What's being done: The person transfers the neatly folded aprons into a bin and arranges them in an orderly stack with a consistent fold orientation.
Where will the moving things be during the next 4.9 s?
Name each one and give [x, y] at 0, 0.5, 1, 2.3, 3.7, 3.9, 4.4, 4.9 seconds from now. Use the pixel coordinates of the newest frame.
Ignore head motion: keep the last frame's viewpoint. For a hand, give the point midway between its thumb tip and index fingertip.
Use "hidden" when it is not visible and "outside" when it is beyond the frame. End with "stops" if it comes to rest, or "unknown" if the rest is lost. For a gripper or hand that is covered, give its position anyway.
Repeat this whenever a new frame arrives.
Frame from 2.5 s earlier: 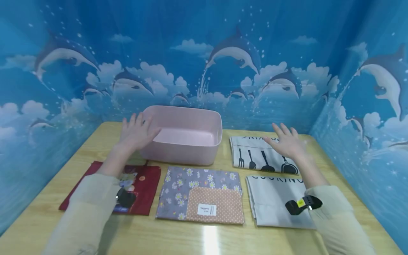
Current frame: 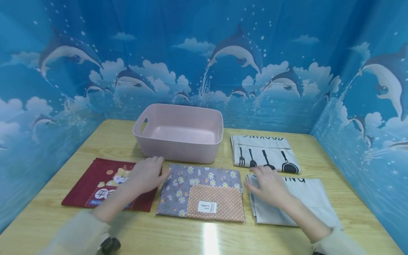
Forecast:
purple daisy apron with orange dotted pocket: [202, 191] [202, 191] [202, 191] [203, 192] [202, 194] [202, 194] [198, 190] [195, 186]
left hand: [165, 170] [168, 175] [170, 177] [169, 166] [165, 177] [165, 177] [161, 171] [158, 166]
right hand: [247, 176] [242, 180] [238, 185] [240, 182] [238, 187] [239, 187] [238, 185] [236, 180]

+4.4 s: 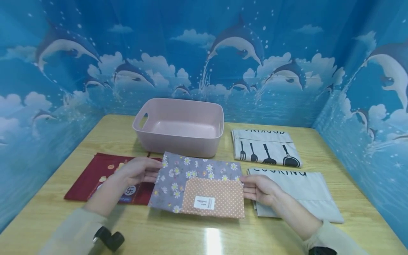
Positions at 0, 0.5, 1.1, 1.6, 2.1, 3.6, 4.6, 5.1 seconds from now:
purple daisy apron with orange dotted pocket: [199, 185] [196, 181] [197, 169] [195, 154] [192, 138] [185, 122] [182, 118] [178, 117]
left hand: [162, 167] [159, 161] [156, 150] [155, 138] [153, 122] [151, 110] [149, 104] [147, 102]
right hand: [239, 179] [237, 175] [241, 161] [241, 146] [236, 131] [227, 114] [219, 112] [216, 111]

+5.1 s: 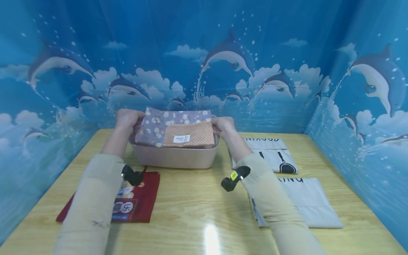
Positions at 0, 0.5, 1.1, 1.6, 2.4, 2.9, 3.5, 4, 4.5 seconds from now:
purple daisy apron with orange dotted pocket: [176, 130] [176, 129] [183, 142] stops
left hand: [143, 114] [145, 113] [145, 113] [144, 115] [157, 130] [172, 139] [189, 151] [205, 159] [221, 171]
right hand: [211, 120] [211, 120] [211, 121] [207, 120] [206, 131] [213, 139] [231, 148] [250, 152] [267, 157]

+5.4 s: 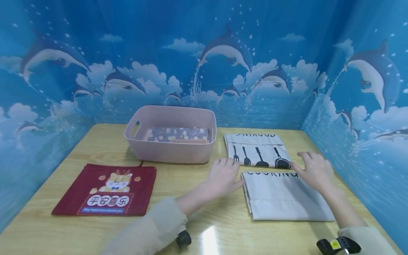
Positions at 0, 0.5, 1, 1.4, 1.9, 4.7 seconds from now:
white apron with COOKING lettering: [287, 196] [287, 196] [287, 196] [287, 196] [286, 196] [272, 185]
left hand: [241, 173] [253, 180] [256, 183] [252, 180] [247, 179] [233, 173]
right hand: [295, 158] [306, 164] [312, 176] [312, 180] [313, 190] [306, 178]

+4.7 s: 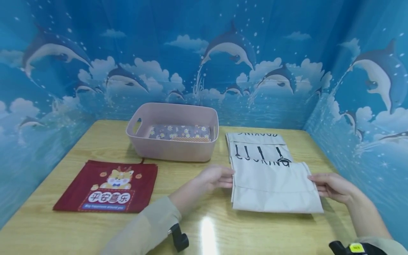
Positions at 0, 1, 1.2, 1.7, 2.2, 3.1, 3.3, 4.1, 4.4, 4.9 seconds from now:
white apron with COOKING lettering: [274, 186] [254, 177] [249, 174] [239, 168] [227, 161] [210, 148] [205, 145] [194, 135] [190, 132] [184, 128]
left hand: [234, 172] [214, 163] [209, 159] [197, 152] [185, 145] [169, 133] [165, 131] [156, 122] [151, 119] [146, 115]
right hand: [308, 179] [293, 171] [289, 169] [280, 163] [270, 156] [250, 142] [244, 139] [234, 127] [230, 124] [224, 119]

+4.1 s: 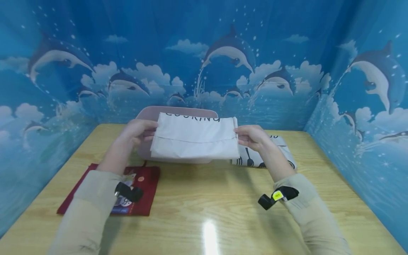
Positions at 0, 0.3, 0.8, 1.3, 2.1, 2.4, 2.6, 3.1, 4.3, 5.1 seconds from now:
white apron with COOKING lettering: [196, 137] [191, 134] [185, 130] [181, 126] [175, 124] [175, 124] [175, 124] [178, 136] stops
left hand: [157, 124] [153, 121] [147, 118] [143, 113] unknown
right hand: [235, 128] [230, 125] [224, 121] [219, 119] [212, 117] [212, 117] [212, 118] [211, 117] [205, 128] [193, 141]

